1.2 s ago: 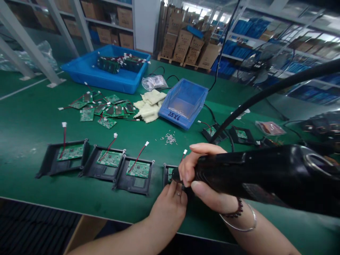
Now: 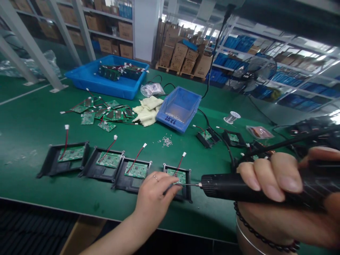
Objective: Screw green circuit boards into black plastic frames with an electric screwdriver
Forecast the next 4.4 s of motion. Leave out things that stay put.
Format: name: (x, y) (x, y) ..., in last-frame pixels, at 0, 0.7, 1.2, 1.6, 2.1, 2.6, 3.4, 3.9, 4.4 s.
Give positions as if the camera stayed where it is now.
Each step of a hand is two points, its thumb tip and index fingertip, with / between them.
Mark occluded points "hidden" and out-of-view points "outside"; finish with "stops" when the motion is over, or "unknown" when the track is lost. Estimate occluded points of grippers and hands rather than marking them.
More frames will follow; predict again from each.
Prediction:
black electric screwdriver: (271, 188) (284, 188) (263, 174) (276, 169) (305, 194) (281, 164) (229, 132) hidden hidden
black plastic frame with green circuit board: (178, 183) (178, 183) (178, 183) (178, 183) (206, 177) (214, 158) stops
black plastic frame with green circuit board: (132, 175) (132, 175) (132, 175) (132, 175) (132, 175) (133, 175) (178, 182) stops
left hand: (178, 181)/(178, 180) (187, 193)/(186, 178) (189, 198)/(184, 185) (188, 197)/(184, 186) (204, 228)/(209, 223) (147, 191)/(148, 182) (182, 194)/(187, 191) (181, 179)/(180, 172) (184, 185)/(184, 184)
right hand: (339, 190)/(323, 154) (286, 185)/(292, 161) (235, 169)/(243, 157) (220, 168)/(227, 148) (261, 186)/(263, 167) (260, 151)/(277, 144) (210, 128)/(218, 120) unknown

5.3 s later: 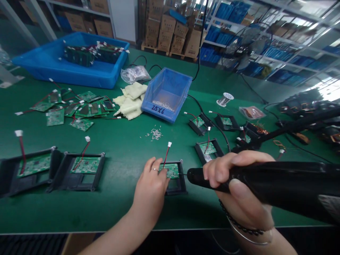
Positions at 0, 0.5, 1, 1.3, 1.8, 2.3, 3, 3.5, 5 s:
black electric screwdriver: (266, 184) (276, 146) (202, 105) (242, 142) hidden (265, 209) (229, 191) (239, 191) (256, 201)
left hand: (165, 174)/(166, 172) (163, 175)/(165, 172) (162, 172)/(168, 170) (155, 167)/(154, 162) (165, 172)/(162, 177) (179, 198)/(175, 192) (172, 192)/(175, 189) (172, 192)/(175, 190) (178, 197)/(177, 186)
right hand: (230, 178)/(237, 161) (236, 156)/(237, 127) (178, 108)/(187, 97) (247, 134)/(260, 102) unknown

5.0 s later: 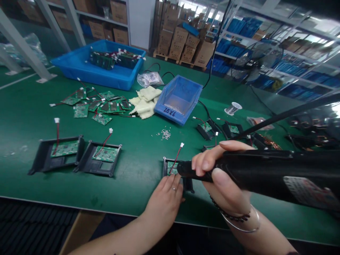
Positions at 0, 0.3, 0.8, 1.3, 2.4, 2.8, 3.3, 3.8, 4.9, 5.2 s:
black electric screwdriver: (260, 174) (242, 166) (235, 154) (218, 104) (298, 203) (307, 196) (285, 171) (289, 158) (266, 155) (222, 127)
black plastic frame with green circuit board: (99, 159) (99, 159) (99, 159) (99, 159) (99, 159) (99, 159) (99, 159) (99, 159) (112, 163) (155, 167)
left hand: (185, 192)/(184, 182) (181, 191)/(183, 180) (182, 192)/(182, 183) (181, 191)/(181, 185) (178, 180)/(179, 184) (187, 190)/(184, 178) (183, 188)/(180, 187) (179, 185)/(178, 186) (126, 172)/(129, 173) (163, 179)/(169, 176)
right hand: (214, 171)/(227, 145) (205, 166)/(215, 142) (186, 159)/(195, 143) (199, 102)/(207, 95) unknown

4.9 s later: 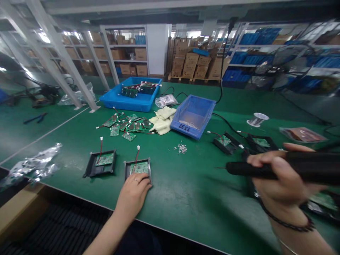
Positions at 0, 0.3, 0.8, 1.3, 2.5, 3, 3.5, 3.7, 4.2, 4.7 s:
black electric screwdriver: (284, 168) (232, 140) (277, 148) (290, 203) hidden hidden hidden (272, 174) (257, 160) (246, 150)
black plastic frame with green circuit board: (138, 172) (173, 179) (185, 184) stops
left hand: (148, 182)/(151, 183) (182, 193)/(188, 190) (181, 180)/(185, 183) (192, 182)/(196, 185) (196, 189)/(198, 187) (197, 189)/(199, 187) (195, 190)/(195, 182) (183, 186)/(183, 180) (181, 182)/(182, 179) (181, 181)/(182, 180)
right hand: (268, 156)/(284, 145) (207, 137)/(215, 129) (232, 142)/(243, 131) unknown

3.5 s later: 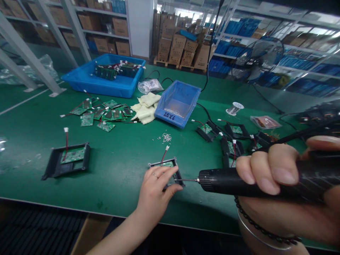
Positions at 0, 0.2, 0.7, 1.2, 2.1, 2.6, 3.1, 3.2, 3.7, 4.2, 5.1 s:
black electric screwdriver: hidden (262, 167) (244, 151) (233, 140) (215, 118) (231, 140) (274, 195) (264, 194) (227, 168) (217, 167) (205, 161)
left hand: (178, 181)/(178, 173) (166, 176)/(166, 170) (164, 173)/(165, 169) (165, 172)/(165, 170) (166, 171)/(171, 169) (171, 172)/(171, 168) (171, 179)/(172, 179) (171, 180)/(169, 174) (172, 193)/(177, 189) unknown

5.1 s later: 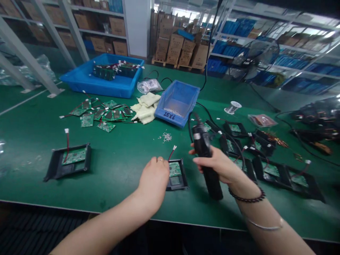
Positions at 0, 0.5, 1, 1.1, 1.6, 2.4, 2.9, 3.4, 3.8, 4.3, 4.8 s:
black electric screwdriver: (206, 159) (194, 170) (248, 142) (258, 160) (205, 150) (197, 148) (208, 150) (225, 114) (209, 119) (255, 167) (276, 181)
left hand: (160, 174)/(163, 169) (159, 172)/(162, 170) (182, 192)/(178, 181) (179, 190)/(177, 183) (177, 191)/(177, 183) (176, 190)/(177, 184) (177, 190)/(178, 181) (179, 187)/(180, 183) (173, 183)/(179, 184) (169, 175)/(171, 178) (178, 180)/(179, 174)
right hand: (194, 161)/(195, 148) (183, 172)/(183, 159) (224, 149)/(222, 135) (261, 148)/(264, 129) (188, 152)/(199, 131) (181, 151)/(190, 131) (174, 156)/(182, 140) (192, 120)/(203, 105) (183, 124)/(193, 110) (278, 172)/(283, 135) (270, 183)/(280, 148)

